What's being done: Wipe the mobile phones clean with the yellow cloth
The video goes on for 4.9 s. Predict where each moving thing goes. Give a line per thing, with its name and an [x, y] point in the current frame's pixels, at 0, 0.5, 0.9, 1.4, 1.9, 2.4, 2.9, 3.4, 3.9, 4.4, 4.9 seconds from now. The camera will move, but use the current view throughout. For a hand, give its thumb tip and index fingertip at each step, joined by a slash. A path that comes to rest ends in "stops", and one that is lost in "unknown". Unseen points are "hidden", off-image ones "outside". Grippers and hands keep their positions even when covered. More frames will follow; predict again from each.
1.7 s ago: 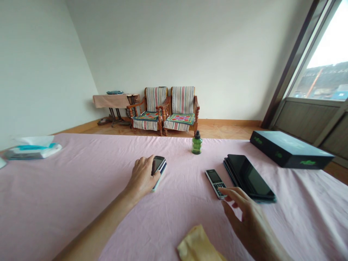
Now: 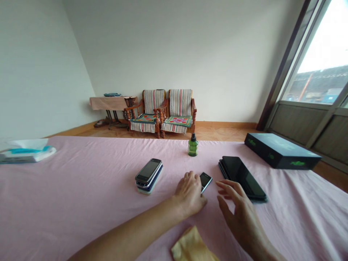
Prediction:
silver and black keypad phone: [202, 183] [183, 187] [147, 163] [147, 167] stops
black smartphone: [243, 176] [243, 176] [243, 176] [243, 176] [243, 176] [243, 176] [238, 175] [241, 177] [219, 178] [197, 191] [173, 185]
left hand: [202, 198]/[203, 183] [175, 189]/[177, 178] [147, 168]/[142, 154] [147, 172]/[143, 159] [148, 173]/[139, 158] [158, 196]/[165, 183] [161, 201]/[172, 198] [164, 203]/[175, 202] [170, 213]/[175, 215] [171, 214]/[176, 215] [169, 212]/[172, 214]
right hand: [221, 196]/[215, 185] [219, 198]/[213, 189] [219, 198]/[213, 191] [219, 198]/[212, 192] [218, 198]/[212, 193] [228, 192]/[222, 185] [235, 184]/[251, 173] [240, 184]/[257, 171] [221, 191]/[235, 168] [204, 209]/[207, 184] [187, 203]/[182, 188]

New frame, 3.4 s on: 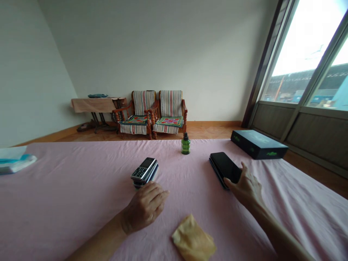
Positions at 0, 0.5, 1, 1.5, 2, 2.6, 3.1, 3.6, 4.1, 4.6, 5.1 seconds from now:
black smartphone: [228, 168] [210, 171] [191, 185] [169, 182] [163, 186] [164, 183] [164, 183] [164, 183] [164, 183] hidden hidden
dark smartphone with patterned back: hidden [229, 170] [229, 170] [229, 170] [229, 170] [225, 169] [229, 171] [205, 175] [164, 182] stops
left hand: [163, 198]/[172, 195] [168, 207]/[173, 208] [169, 207]/[173, 208] [167, 206]/[170, 207] [166, 204]/[161, 212] [165, 202]/[170, 202] [163, 203]/[172, 200] [163, 206]/[170, 202] [161, 202]/[165, 198] [164, 203]/[166, 201] [165, 206]/[169, 198]
right hand: [227, 175]/[241, 162] [212, 182]/[222, 161] [199, 200]/[200, 178] [183, 197]/[178, 184] [184, 194]/[173, 182] [220, 169]/[232, 156] [224, 169]/[238, 156] [201, 167]/[205, 172] [168, 173]/[168, 173] [172, 179]/[170, 185] [203, 168]/[203, 162]

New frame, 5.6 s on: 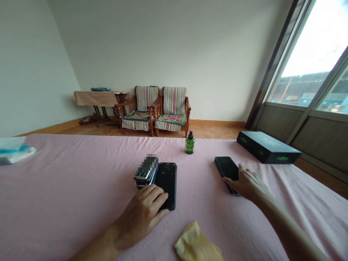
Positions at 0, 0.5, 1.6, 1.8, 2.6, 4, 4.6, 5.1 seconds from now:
black smartphone: [230, 173] [239, 178] [166, 185] [166, 184] [166, 184] hidden hidden hidden
black smartphone with blue edge: hidden [228, 179] [228, 179] [228, 179] [229, 174] [164, 182] stops
right hand: [226, 176]/[240, 165] [236, 173]/[240, 173] [177, 181]/[172, 182] [196, 176]/[193, 174] [226, 176]/[239, 164] [168, 174]/[168, 171] [220, 170]/[226, 165] [223, 178]/[237, 167]

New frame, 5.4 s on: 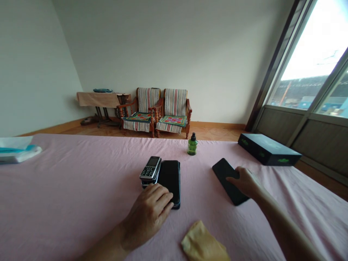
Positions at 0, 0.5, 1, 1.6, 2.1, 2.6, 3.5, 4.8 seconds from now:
slim black smartphone: [231, 181] [176, 181] [169, 181] [169, 181] [169, 181] [169, 182] [172, 176] [172, 176]
yellow cloth: [203, 244] [203, 244] [203, 244] [203, 244] [203, 244] [203, 244] [203, 244] [204, 201]
left hand: [172, 201]/[176, 200] [167, 199]/[173, 191] [168, 199]/[175, 196] [170, 205]/[179, 198] [172, 204]/[177, 191] [171, 206]/[177, 192] [176, 208]/[181, 194] [197, 191]/[190, 198]
right hand: [228, 177]/[232, 178] [181, 172]/[182, 176] [183, 176]/[180, 174] [194, 185]/[190, 187] [182, 159]/[179, 157] [167, 160]/[167, 157] [191, 196]/[192, 203] [206, 182]/[206, 191]

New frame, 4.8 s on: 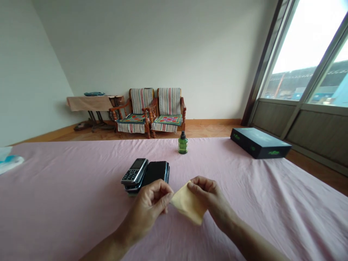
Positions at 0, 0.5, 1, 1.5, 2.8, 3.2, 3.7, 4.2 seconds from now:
yellow cloth: [190, 202] [190, 210] [190, 210] [179, 218] [180, 215] [180, 210] [180, 205] [178, 206]
left hand: [177, 193]/[172, 201] [179, 205]/[180, 205] [178, 203]/[177, 209] [172, 197]/[169, 205] [175, 204]/[174, 212] [173, 199]/[172, 205] [172, 196]/[172, 200] [169, 198]/[168, 200]
right hand: [189, 183]/[191, 192] [188, 185]/[186, 191] [189, 185]/[185, 190] [180, 202]/[173, 199] [183, 195]/[172, 204] [181, 206]/[173, 201] [182, 202]/[178, 194] [182, 199]/[179, 199]

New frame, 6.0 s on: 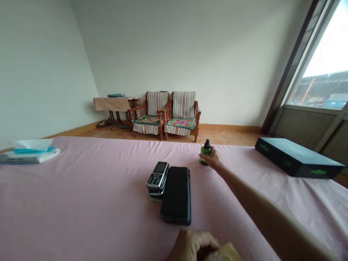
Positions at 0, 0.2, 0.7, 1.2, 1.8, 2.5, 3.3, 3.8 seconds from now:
yellow cloth: [224, 254] [231, 260] [240, 248] [214, 169] [210, 166] stops
green spray bottle: [206, 154] [218, 165] [237, 184] [238, 189] stops
left hand: [228, 256]/outside [229, 256]/outside [230, 224]/[230, 235] [211, 166]/[209, 166] [208, 165]/[205, 162] stops
right hand: [203, 150]/[204, 147] [211, 166]/[216, 160] [229, 181]/[243, 161] [229, 188]/[240, 164] [229, 185]/[237, 164] [229, 182]/[237, 163] stops

